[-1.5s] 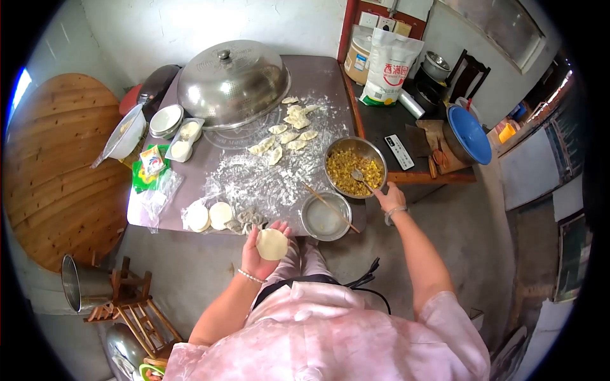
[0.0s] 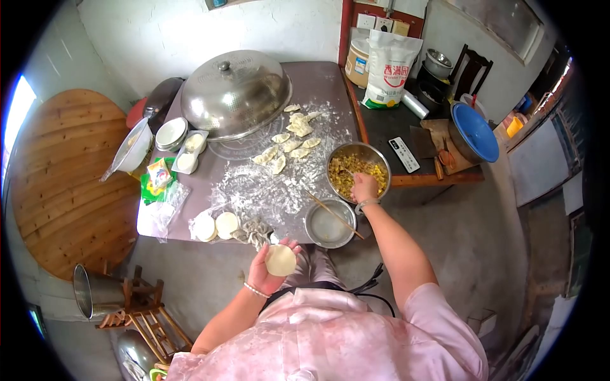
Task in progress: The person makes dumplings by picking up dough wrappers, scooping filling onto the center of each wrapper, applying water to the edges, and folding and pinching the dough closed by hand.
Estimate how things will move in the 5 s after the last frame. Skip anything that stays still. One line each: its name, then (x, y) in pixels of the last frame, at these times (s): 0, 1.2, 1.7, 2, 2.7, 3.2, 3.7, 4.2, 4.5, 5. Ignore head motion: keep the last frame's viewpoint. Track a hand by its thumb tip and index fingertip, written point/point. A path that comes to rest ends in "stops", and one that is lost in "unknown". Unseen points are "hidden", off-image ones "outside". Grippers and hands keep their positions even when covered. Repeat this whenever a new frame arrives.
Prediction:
round dumpling wrapper: (280, 260) (302, 203) (303, 206) (297, 214) (279, 253) (278, 255) (283, 251) (288, 248) (288, 252) (292, 255)
metal spoon: (356, 178) (324, 205) (319, 208) (361, 187) (372, 197) stops
wooden chopstick: (335, 214) (335, 214) (335, 214) (335, 214) (326, 209) (349, 220) (348, 222) (317, 249) (317, 247) (310, 241)
left hand: (264, 241)/(288, 239) (280, 189)/(303, 181) (281, 192)/(306, 184) (274, 198)/(301, 191) (257, 234)/(284, 228) (255, 237)/(284, 231) (257, 232)/(290, 225) (261, 229)/(295, 222) (260, 232)/(296, 226) (262, 233)/(301, 229)
right hand: (354, 176)/(351, 178) (346, 220)/(342, 208) (350, 230)/(343, 219) (378, 200)/(373, 197) (338, 215)/(338, 208) (365, 228)/(357, 224) (362, 230)/(354, 221) (345, 260)/(332, 251) (348, 257)/(334, 249) (343, 250)/(327, 242)

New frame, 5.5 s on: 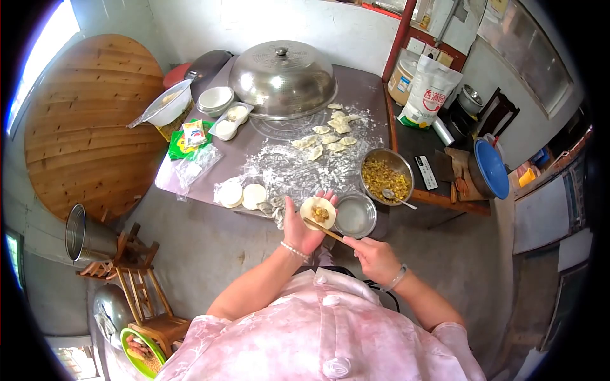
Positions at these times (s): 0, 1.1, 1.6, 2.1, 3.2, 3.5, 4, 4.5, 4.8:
round dumpling wrapper: (317, 213) (318, 216) (316, 219) (327, 218) (316, 222) (320, 223) (329, 225) (333, 233) (335, 232)
wooden chopstick: (331, 233) (356, 235) (371, 218) (355, 209) (357, 204) (362, 210) (365, 204) stops
left hand: (286, 197)/(323, 191) (286, 194)/(328, 190) (287, 197)/(323, 194) (301, 192)/(339, 197) (290, 197)/(329, 199) unknown
right hand: (360, 253)/(346, 239) (385, 243)/(373, 236) (380, 227)/(373, 223) (384, 221)/(371, 212) (364, 213)/(361, 207) (360, 216)/(362, 211) (360, 239)/(352, 233) (348, 246)/(349, 243) (351, 237)/(353, 234)

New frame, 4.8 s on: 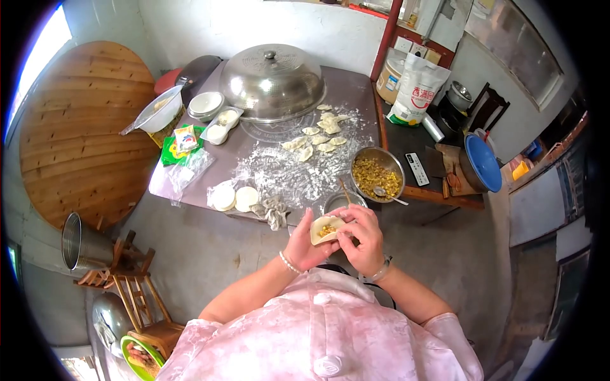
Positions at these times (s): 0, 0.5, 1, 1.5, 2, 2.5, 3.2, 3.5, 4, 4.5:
round dumpling wrapper: (326, 230) (329, 234) (332, 237) (341, 229) (340, 230) (340, 231) (341, 233) stops
left hand: (306, 206)/(342, 208) (314, 210)/(350, 212) (321, 214)/(353, 214) (347, 242)/(348, 217) (347, 236)/(346, 223) (349, 236)/(347, 222) unknown
right hand: (342, 234)/(344, 230) (344, 231)/(346, 227) (348, 228)/(351, 228) (357, 227)/(363, 213) (358, 231)/(361, 218) (359, 232)/(359, 229) stops

